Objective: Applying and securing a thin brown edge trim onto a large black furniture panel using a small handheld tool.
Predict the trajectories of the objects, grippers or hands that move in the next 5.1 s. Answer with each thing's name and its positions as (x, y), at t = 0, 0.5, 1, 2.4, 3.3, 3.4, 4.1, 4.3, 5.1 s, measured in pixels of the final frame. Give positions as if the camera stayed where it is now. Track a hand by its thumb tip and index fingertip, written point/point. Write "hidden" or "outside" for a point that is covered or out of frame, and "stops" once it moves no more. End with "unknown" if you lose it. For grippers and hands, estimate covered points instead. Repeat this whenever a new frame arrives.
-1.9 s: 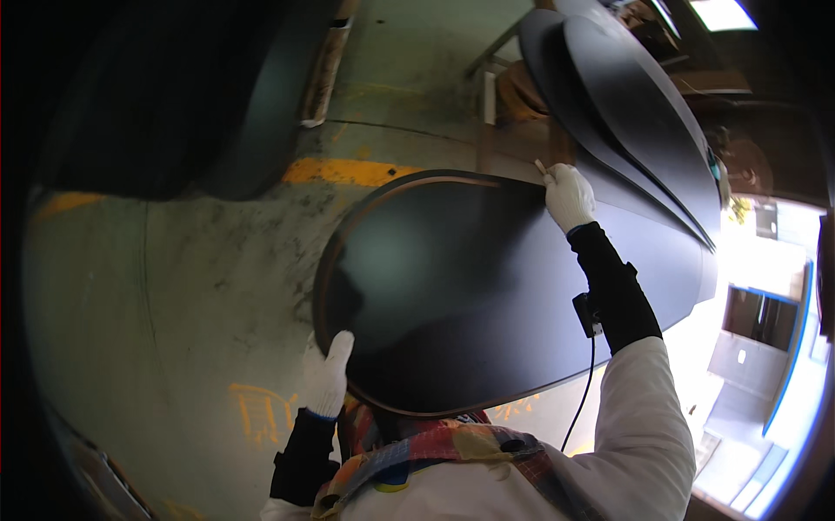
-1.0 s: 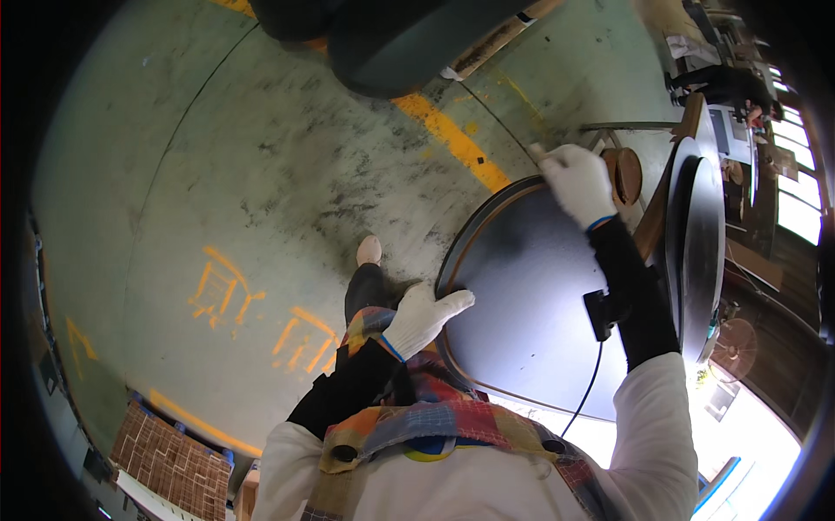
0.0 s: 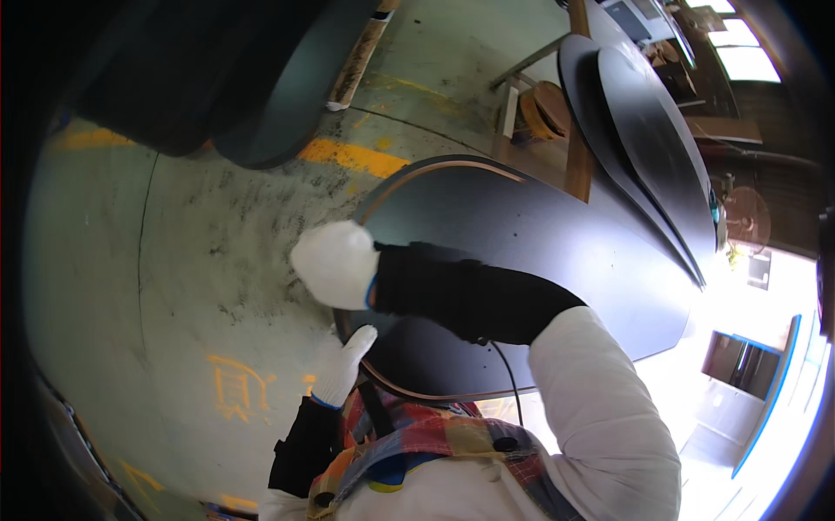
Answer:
small flat tan hand tool: (525, 159) (552, 174) (487, 137) hidden (345, 193) (362, 174) (421, 129) (538, 164) (380, 228)
left hand: (369, 331)/(370, 325) (353, 325)/(350, 311) (366, 324)/(359, 307) (434, 352)/(435, 354) (385, 331)/(384, 332) (382, 332)/(382, 333) (351, 311)/(346, 310) (345, 313)/(337, 313) (432, 328)/(428, 321)
right hand: (327, 273)/(326, 262) (549, 176)/(556, 184) (494, 144)/(501, 148) (345, 274)/(349, 262) (352, 203)/(369, 199) (368, 176)/(386, 174) (423, 125)/(444, 135) (539, 170)/(546, 172) (407, 235)/(396, 226)

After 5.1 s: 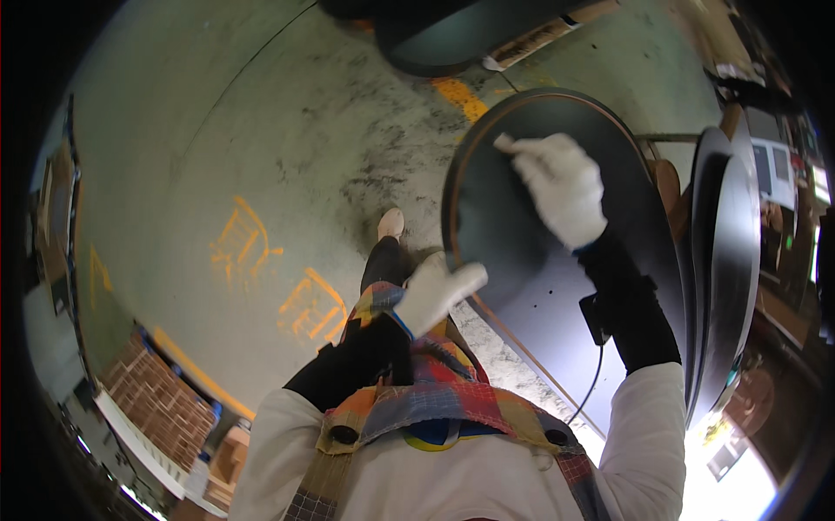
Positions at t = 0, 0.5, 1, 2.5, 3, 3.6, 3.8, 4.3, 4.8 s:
small flat tan hand tool: (504, 143) (453, 131) (453, 150) hidden (575, 100) (651, 181) (555, 96) (444, 290) hidden
left hand: (482, 269)/(477, 265) (514, 315)/(505, 326) (517, 315)/(500, 331) (452, 279)/(445, 280) (444, 280)/(433, 283) (437, 268)/(435, 265) (441, 266)/(432, 262) (430, 319)/(435, 319) (387, 315)/(396, 312)
right hand: (523, 164)/(518, 152) (461, 135)/(465, 132) (465, 154)/(467, 146) (467, 165)/(466, 159) (575, 109)/(582, 115) (650, 185)/(652, 191) (561, 100)/(564, 95) (473, 311)/(462, 305) (480, 339)/(482, 331)

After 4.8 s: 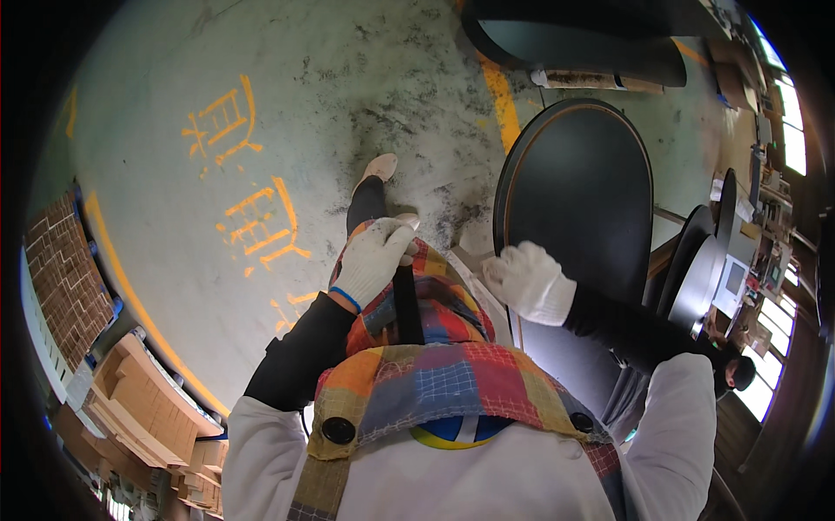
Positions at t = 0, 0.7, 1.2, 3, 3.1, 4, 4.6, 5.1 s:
small flat tan hand tool: hidden hidden (535, 290) (512, 416) (512, 419) (516, 342) (498, 226) (520, 374)
left hand: (405, 229)/(408, 232) (395, 226)/(400, 232) (470, 209)/(512, 179) (471, 182)/(535, 227) (472, 194)/(533, 242) (492, 230)/(536, 279) (489, 144)/(543, 182) (495, 150)/(541, 185)
right hand: (496, 286)/(499, 280) (492, 321)/(495, 314) (536, 303)/(540, 295) (513, 407)/(512, 410) (512, 411)/(512, 414) (492, 352)/(515, 354) (476, 247)/(496, 244) (503, 358)/(512, 363)

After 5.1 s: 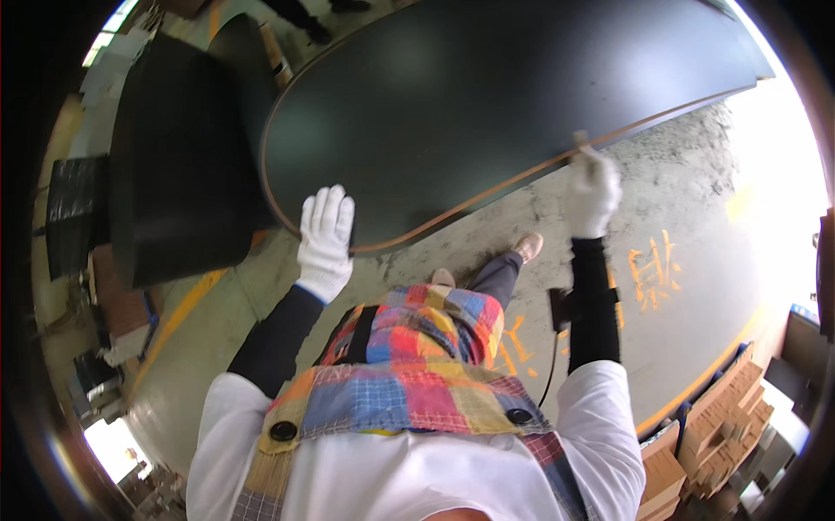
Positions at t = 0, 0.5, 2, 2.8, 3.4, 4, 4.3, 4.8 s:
small flat tan hand tool: (581, 141) (596, 127) (685, 95) (681, 99) (666, 106) (647, 106) (574, 141) (530, 148)
left hand: (341, 238)/(347, 198) (333, 253)/(339, 207) (495, 186)/(528, 123) (493, 186)/(528, 123) (501, 182)/(531, 121) (514, 173)/(538, 118) (503, 244)/(525, 205) (366, 230)/(383, 229)
right hand: (562, 167)/(566, 155) (597, 139)/(600, 136) (689, 107)/(688, 104) (690, 109)/(689, 105) (683, 116)/(680, 106) (649, 123)/(651, 113) (582, 155)/(585, 143) (530, 168)/(531, 161)

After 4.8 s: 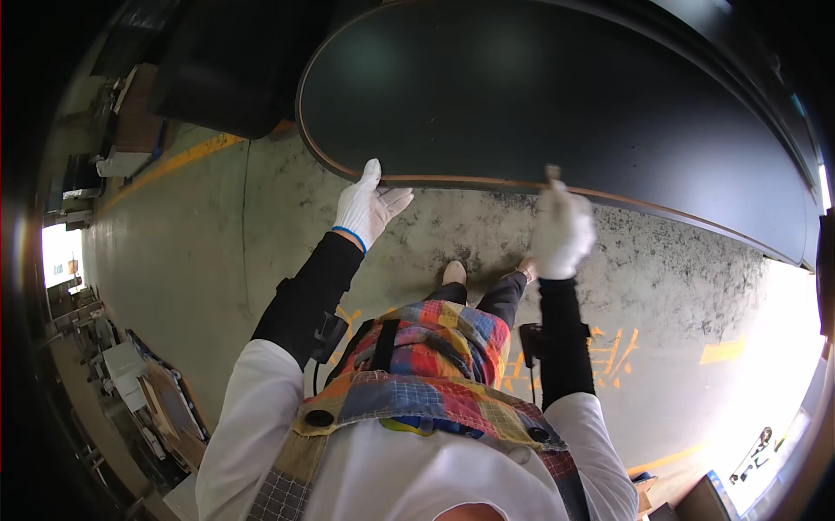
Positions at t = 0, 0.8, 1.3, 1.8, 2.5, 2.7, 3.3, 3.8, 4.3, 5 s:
small flat tan hand tool: (553, 175) (417, 168) (566, 176) (686, 218) (420, 142) (335, 155) hidden hidden (383, 188) (541, 197)
left hand: (374, 161)/(389, 169) (385, 163)/(395, 178) (380, 165)/(391, 183) (374, 167)/(386, 182) (416, 257)/(424, 269) (393, 290)/(394, 302) (357, 328)/(370, 325) (364, 315)/(378, 312) (371, 314)/(386, 311) (391, 302)/(404, 301)
right hand: (542, 191)/(547, 186) (433, 186)/(435, 182) (557, 200)/(562, 192) (667, 219)/(667, 225) (436, 154)/(428, 141) (347, 145)/(338, 143) (473, 172)/(459, 184) (472, 181)/(454, 190) (406, 174)/(386, 188) (458, 184)/(442, 192)

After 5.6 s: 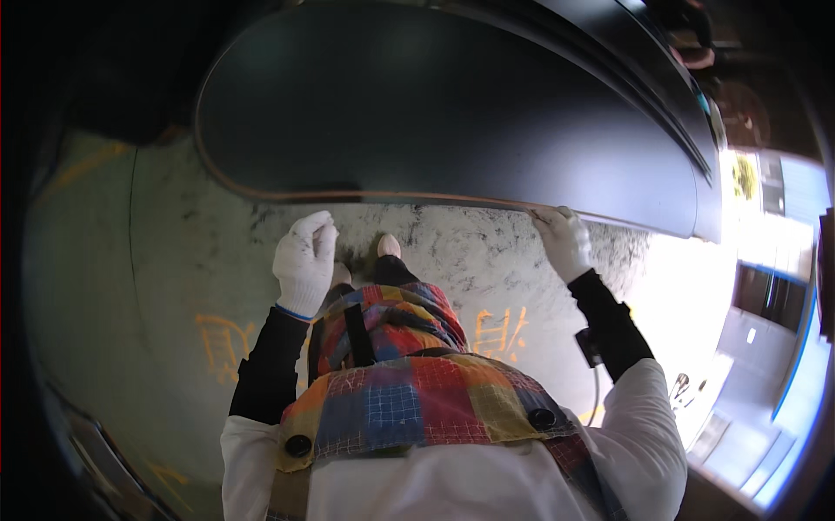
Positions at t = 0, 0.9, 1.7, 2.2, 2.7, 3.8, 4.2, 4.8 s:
small flat tan hand tool: (534, 214) (604, 215) (648, 232) (642, 230) (625, 216) (609, 221) (640, 230) (657, 231)
left hand: (335, 231)/(328, 218) (512, 216)/(535, 177) (594, 185)/(609, 168) (593, 186)/(610, 168) (594, 186)/(612, 169) (598, 187)/(611, 170) (598, 186)/(611, 171) (591, 180)/(605, 166)
right hand: (538, 221)/(535, 213) (602, 222)/(607, 222) (644, 242)/(651, 232) (639, 239)/(646, 231) (622, 231)/(628, 223) (609, 232)/(608, 226) (633, 235)/(635, 233) (655, 236)/(657, 234)

